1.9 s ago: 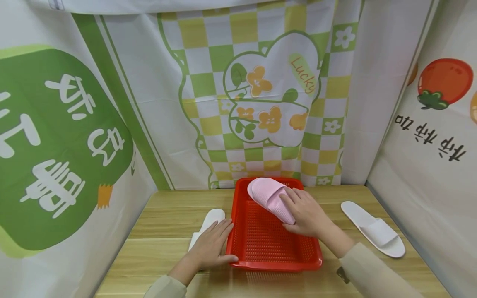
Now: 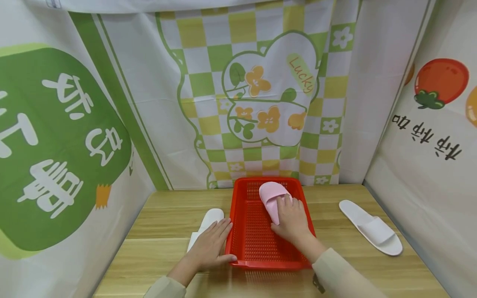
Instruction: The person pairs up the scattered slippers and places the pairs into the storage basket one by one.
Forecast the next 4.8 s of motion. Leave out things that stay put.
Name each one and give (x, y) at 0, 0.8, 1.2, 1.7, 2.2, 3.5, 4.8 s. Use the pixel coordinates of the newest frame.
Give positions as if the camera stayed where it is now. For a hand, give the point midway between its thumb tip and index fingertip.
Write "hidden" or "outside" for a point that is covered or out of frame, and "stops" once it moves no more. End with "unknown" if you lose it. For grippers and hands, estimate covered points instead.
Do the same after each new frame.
pink slipper: (279, 206) (280, 213) (281, 215) (283, 217) (283, 219) (283, 222) (282, 223)
right hand: (269, 211) (269, 215) (269, 217) (270, 218) (270, 218) (269, 222) (269, 223)

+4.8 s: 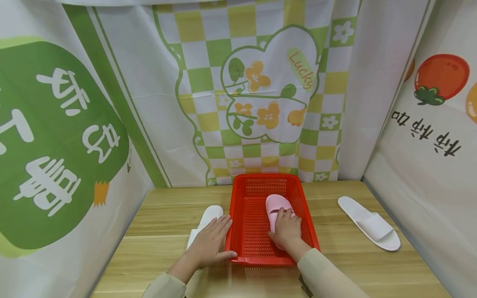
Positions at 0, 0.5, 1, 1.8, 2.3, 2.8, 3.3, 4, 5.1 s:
right hand: (268, 220) (268, 220) (268, 220) (266, 221) (266, 219) (265, 216) (267, 212) (276, 207) (306, 212)

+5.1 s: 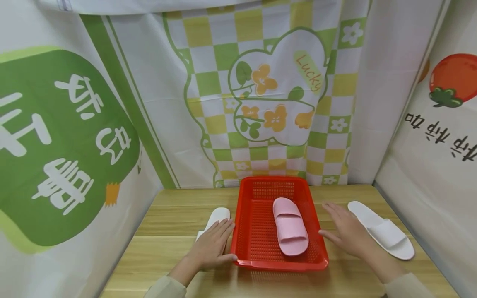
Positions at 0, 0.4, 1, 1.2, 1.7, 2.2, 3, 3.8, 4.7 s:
left hand: (230, 237) (221, 237) (210, 234) (209, 234) (208, 231) (209, 233) (210, 236) (207, 238) (206, 238)
right hand: (313, 216) (331, 217) (353, 218) (358, 219) (364, 222) (365, 222) (368, 225) stops

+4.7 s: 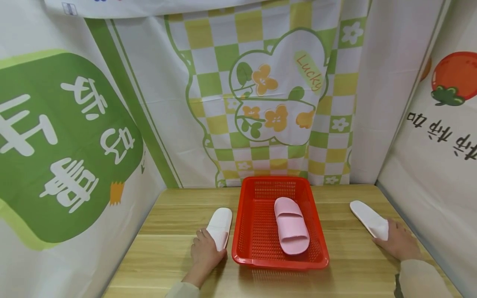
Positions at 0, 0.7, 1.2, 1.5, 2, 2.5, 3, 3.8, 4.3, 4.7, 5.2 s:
white slipper: (216, 233) (216, 233) (217, 231) (216, 228) (213, 223) (211, 221) (211, 217) (212, 211) (216, 205) (221, 202) (226, 201)
white slipper: (380, 228) (378, 226) (375, 222) (375, 219) (373, 212) (372, 208) (367, 202) (357, 195) (349, 191) (343, 188) (336, 188)
left hand: (208, 237) (208, 238) (208, 235) (206, 231) (203, 228) (201, 225) (200, 222) (201, 215) (203, 209) (207, 206) (212, 206)
right hand: (370, 226) (372, 226) (369, 223) (369, 221) (367, 216) (366, 211) (361, 204) (352, 196) (345, 193) (341, 191) (335, 191)

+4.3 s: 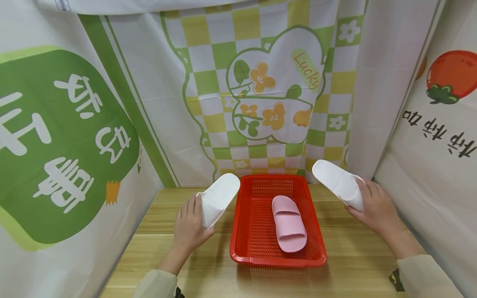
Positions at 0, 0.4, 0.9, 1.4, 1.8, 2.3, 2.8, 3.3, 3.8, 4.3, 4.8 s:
white slipper: (214, 204) (219, 201) (224, 200) (230, 200) (235, 200) (240, 201) (246, 203) (249, 206) (251, 209) (253, 211) (254, 213)
white slipper: (347, 189) (340, 187) (334, 186) (328, 186) (320, 188) (312, 190) (307, 194) (301, 199) (296, 204) (293, 208) (290, 211)
left hand: (201, 208) (204, 205) (210, 205) (214, 204) (218, 205) (223, 205) (228, 207) (232, 209) (236, 210) (239, 212) (241, 214)
right hand: (342, 191) (338, 189) (332, 190) (328, 190) (322, 192) (316, 195) (311, 198) (305, 203) (300, 207) (298, 212) (294, 215)

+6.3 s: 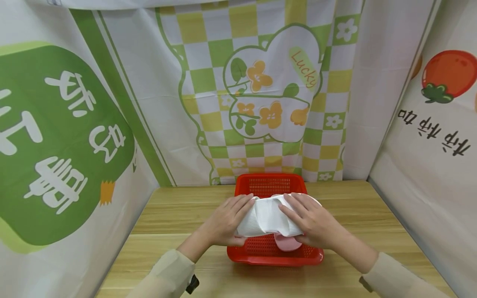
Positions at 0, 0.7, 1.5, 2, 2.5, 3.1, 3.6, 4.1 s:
white slipper: (255, 216) (257, 218) (257, 220) (258, 221) (257, 222) (257, 225) (259, 227) (260, 229)
white slipper: (282, 214) (280, 217) (277, 218) (276, 219) (276, 220) (277, 224) (278, 227) (279, 229)
left hand: (245, 217) (248, 219) (249, 220) (250, 221) (250, 221) (249, 224) stops
right hand: (278, 219) (273, 222) (267, 223) (265, 222) (265, 223) (271, 232) (274, 238) (275, 239)

